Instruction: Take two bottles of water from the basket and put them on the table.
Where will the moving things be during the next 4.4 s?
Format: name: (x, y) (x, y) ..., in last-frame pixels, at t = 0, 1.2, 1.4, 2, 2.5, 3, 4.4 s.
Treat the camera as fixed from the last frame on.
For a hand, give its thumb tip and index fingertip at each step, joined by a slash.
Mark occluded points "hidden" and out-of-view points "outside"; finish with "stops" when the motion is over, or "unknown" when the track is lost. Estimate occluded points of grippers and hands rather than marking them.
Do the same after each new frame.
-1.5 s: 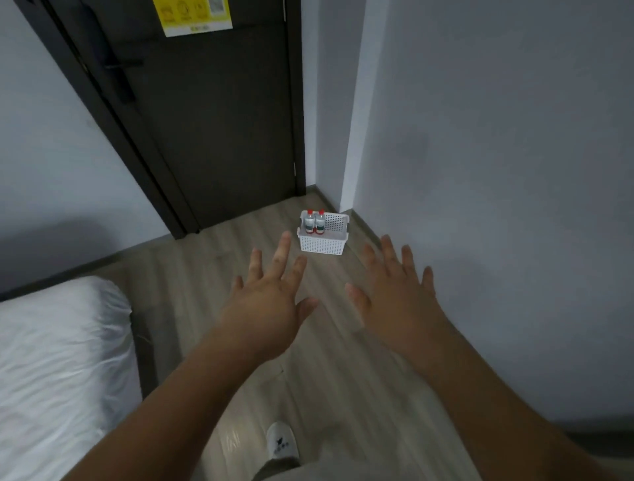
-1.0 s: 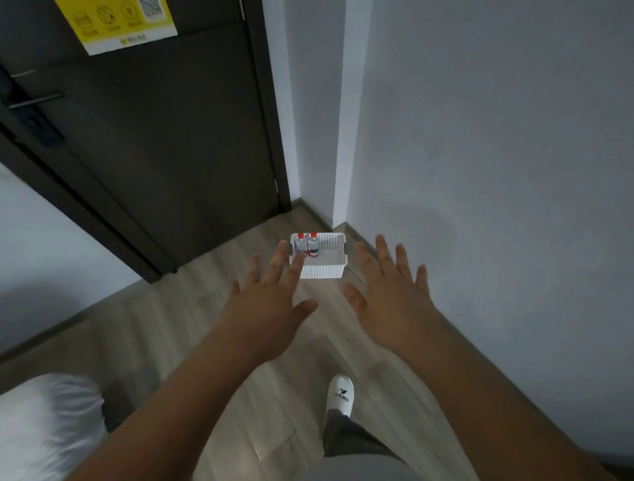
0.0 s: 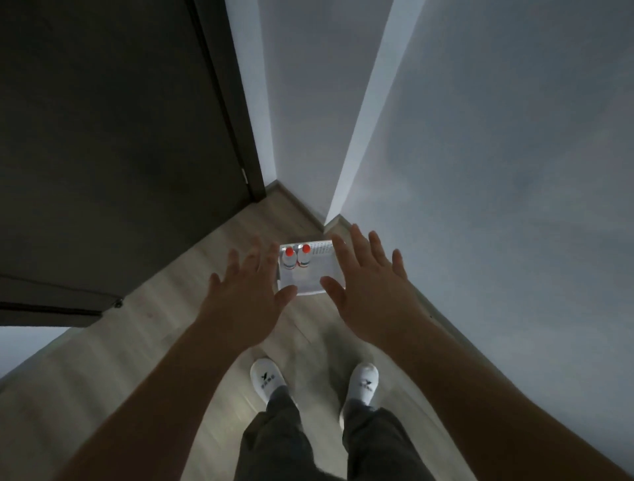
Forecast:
red-capped water bottle: (289, 258) (289, 258) (291, 259) (298, 263) (306, 268) (308, 271) (302, 236)
red-capped water bottle: (304, 256) (304, 256) (302, 258) (310, 260) (318, 266) (321, 268) (325, 233)
left hand: (295, 283)/(274, 240) (298, 265)/(293, 244) (293, 259)/(290, 247) (298, 259)/(299, 254) (308, 264)/(307, 260) (309, 266)/(311, 263) (302, 244)/(301, 233)
right hand: (319, 279)/(333, 233) (305, 261)/(307, 243) (302, 258)/(301, 243) (316, 258)/(311, 251) (321, 263)/(318, 257) (322, 266)/(320, 256) (324, 240)/(321, 233)

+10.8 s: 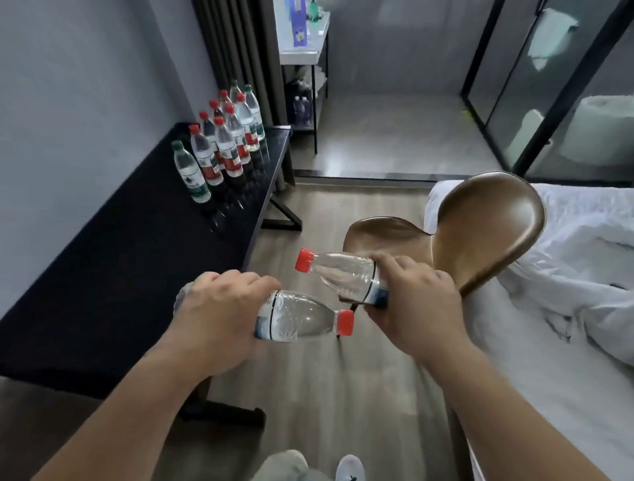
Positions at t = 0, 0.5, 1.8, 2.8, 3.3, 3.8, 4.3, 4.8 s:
red-capped water bottle: (263, 313) (238, 191) (220, 170) (226, 185) (217, 183) (217, 188) (231, 176) (228, 182)
red-capped water bottle: (371, 280) (303, 166) (225, 137) (233, 167) (232, 165) (229, 167) (239, 160) (238, 164)
left hand: (260, 343)/(271, 303) (240, 206)/(244, 186) (229, 174)/(214, 164) (241, 191)/(225, 185) (228, 179)/(214, 179) (229, 183)/(211, 185) (232, 173)/(209, 154) (228, 177)/(214, 166)
right hand: (370, 312)/(377, 266) (302, 178)/(301, 152) (234, 144)/(212, 130) (239, 178)/(227, 164) (233, 174)/(222, 162) (231, 178)/(219, 164) (228, 162)/(220, 131) (234, 167)/(218, 148)

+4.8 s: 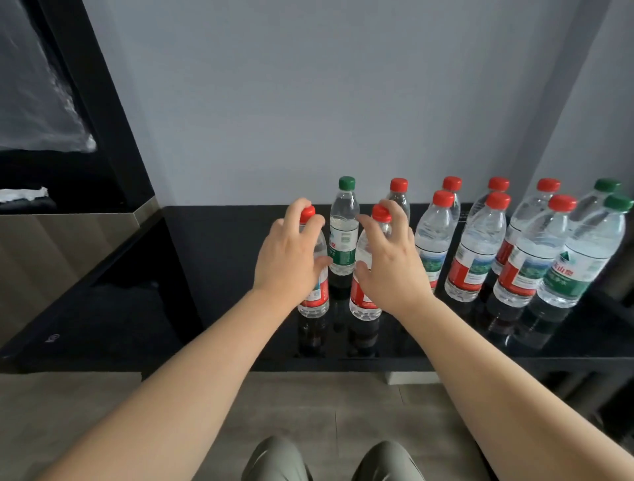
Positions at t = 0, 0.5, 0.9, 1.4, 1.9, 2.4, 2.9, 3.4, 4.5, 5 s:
red-capped water bottle: (312, 263) (305, 265) (301, 265) (299, 267) (296, 265) (278, 259) (229, 245) (196, 224) (189, 196) (193, 185)
red-capped water bottle: (371, 265) (367, 265) (360, 265) (354, 266) (350, 265) (317, 259) (262, 245) (225, 223) (211, 195) (214, 184)
left hand: (327, 260)/(316, 226) (299, 265)/(316, 225) (318, 268)/(307, 238) (304, 269)/(305, 239) (300, 276)/(307, 240) (285, 266)/(289, 230) (237, 250)/(240, 217) (201, 227)/(206, 199) (194, 198)/(198, 175) (198, 189)/(200, 166)
right hand: (363, 263)/(360, 216) (370, 268)/(352, 229) (338, 268)/(351, 226) (354, 267)/(340, 225) (347, 271)/(341, 229) (316, 266)/(308, 227) (265, 250)/(254, 220) (229, 227)/(217, 204) (217, 194)/(207, 178) (218, 183)/(210, 169)

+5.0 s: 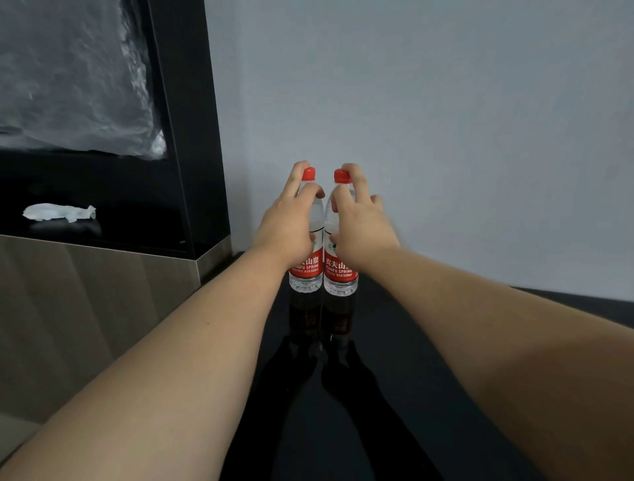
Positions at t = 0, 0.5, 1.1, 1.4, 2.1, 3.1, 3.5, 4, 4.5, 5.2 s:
red-capped water bottle: (307, 232) (307, 222) stops
red-capped water bottle: (341, 234) (337, 223) stops
left hand: (306, 238)/(320, 200) (312, 225)/(321, 189) (311, 222)/(320, 188) (312, 222)/(315, 164) (321, 238)/(322, 123) unknown
right hand: (344, 232)/(339, 206) (339, 222)/(330, 196) (337, 220)/(331, 197) (330, 219)/(335, 189) (436, 221)/(422, 147) unknown

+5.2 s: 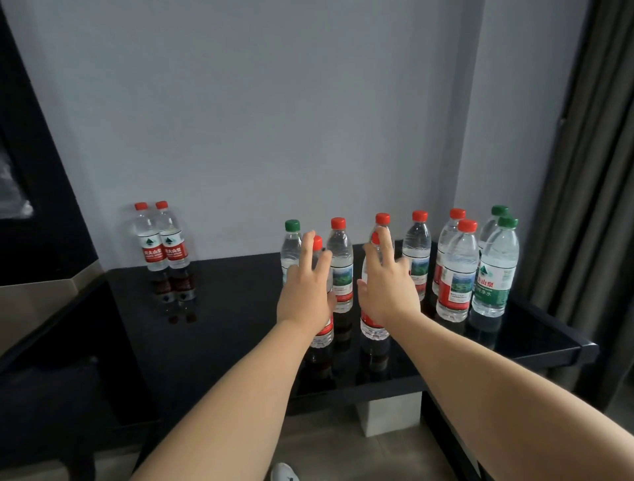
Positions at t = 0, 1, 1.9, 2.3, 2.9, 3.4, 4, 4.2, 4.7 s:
red-capped water bottle: (319, 294) (192, 299) (186, 298) (188, 301) (188, 301) (196, 298) (198, 292) (196, 286) (190, 271)
red-capped water bottle: (375, 288) (245, 290) (236, 288) (233, 292) (230, 292) (228, 292) (220, 286) (217, 281) (207, 265)
left hand: (332, 291)/(328, 255) (208, 297)/(201, 263) (187, 306)/(192, 259) (205, 305)/(192, 266) (187, 303)/(190, 262) (195, 304)/(198, 264) (189, 293)/(200, 252) (187, 288)/(198, 248) (186, 271)/(193, 234)
right hand: (362, 279)/(367, 242) (238, 285)/(245, 249) (249, 288)/(228, 258) (227, 289)/(231, 262) (247, 293)/(220, 258) (237, 292)/(218, 254) (229, 287)/(213, 246) (227, 281)/(212, 244) (218, 266)/(204, 233)

